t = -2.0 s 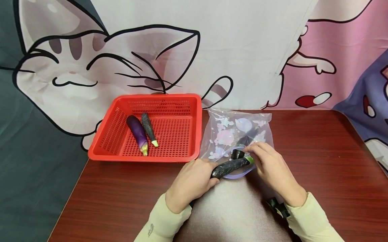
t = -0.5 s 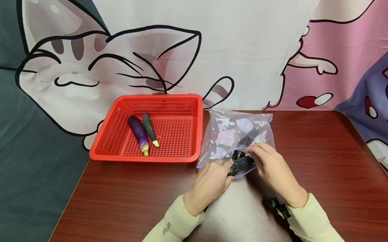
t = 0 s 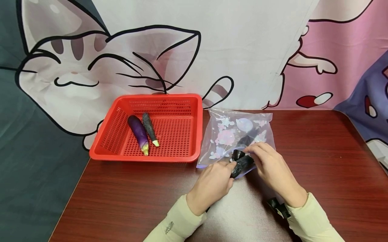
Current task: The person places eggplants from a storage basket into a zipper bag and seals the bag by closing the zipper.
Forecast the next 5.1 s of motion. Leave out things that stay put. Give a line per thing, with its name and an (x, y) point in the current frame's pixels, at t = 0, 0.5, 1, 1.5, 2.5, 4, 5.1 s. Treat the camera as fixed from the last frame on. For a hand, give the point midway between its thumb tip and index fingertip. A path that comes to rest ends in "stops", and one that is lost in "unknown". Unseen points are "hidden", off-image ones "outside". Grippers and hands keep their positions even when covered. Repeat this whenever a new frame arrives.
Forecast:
glossy black eggplant: (242, 165) (244, 164) (245, 162) (246, 161) (248, 157) (251, 149) (251, 149)
left hand: (234, 171) (237, 170) (239, 169) (241, 168) (243, 167) (246, 162) (243, 164)

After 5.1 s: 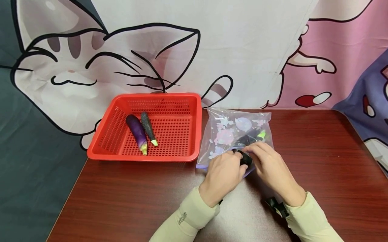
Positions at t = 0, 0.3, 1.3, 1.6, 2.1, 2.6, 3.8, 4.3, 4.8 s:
left hand: (243, 163) (237, 160) (216, 146) (207, 142) (185, 127) (178, 120) (148, 116) (143, 115) (144, 115)

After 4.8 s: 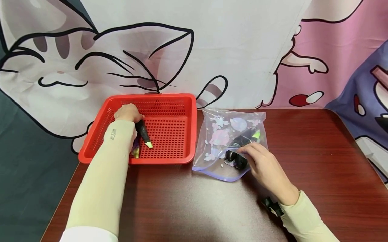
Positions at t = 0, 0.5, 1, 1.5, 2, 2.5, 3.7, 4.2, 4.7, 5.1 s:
matte black eggplant: (142, 130) (143, 131) (143, 130) (144, 127) (146, 124) (149, 124) hidden (177, 138) (187, 145) (198, 157)
left hand: (138, 117) (139, 117) (141, 115) (140, 113) (141, 109) (143, 105) (150, 120) (158, 133) (172, 148) (185, 160)

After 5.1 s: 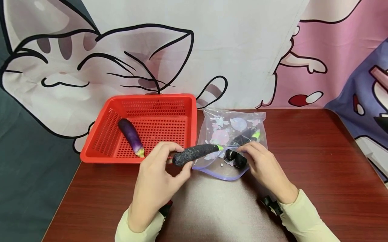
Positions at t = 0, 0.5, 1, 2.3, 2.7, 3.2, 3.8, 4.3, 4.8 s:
matte black eggplant: (196, 153) (206, 165) (209, 170) (216, 166) (218, 163) (220, 160) (222, 158) (223, 155) (224, 152)
left hand: (185, 158) (198, 171) (206, 176) (215, 171) (216, 172) (218, 172) (219, 170) (224, 167) (224, 164)

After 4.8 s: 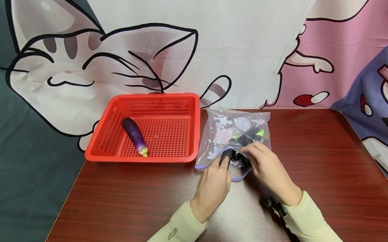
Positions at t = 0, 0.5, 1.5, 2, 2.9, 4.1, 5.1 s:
matte black eggplant: (227, 152) (228, 148) (229, 144) (229, 142) (228, 143) stops
left hand: (228, 164) (228, 161) (228, 156) (229, 158) (228, 160) (220, 160) (186, 142)

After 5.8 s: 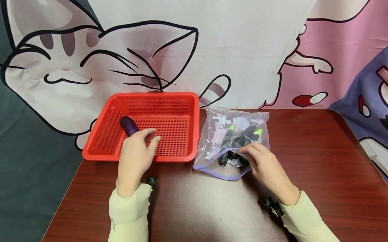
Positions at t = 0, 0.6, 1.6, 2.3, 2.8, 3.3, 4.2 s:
purple eggplant: (132, 130) (132, 130) (132, 130) (135, 134) (134, 134) (136, 134) (138, 123)
left hand: (156, 134) (136, 129) (130, 118) (128, 121) (131, 124) (132, 122) (134, 103)

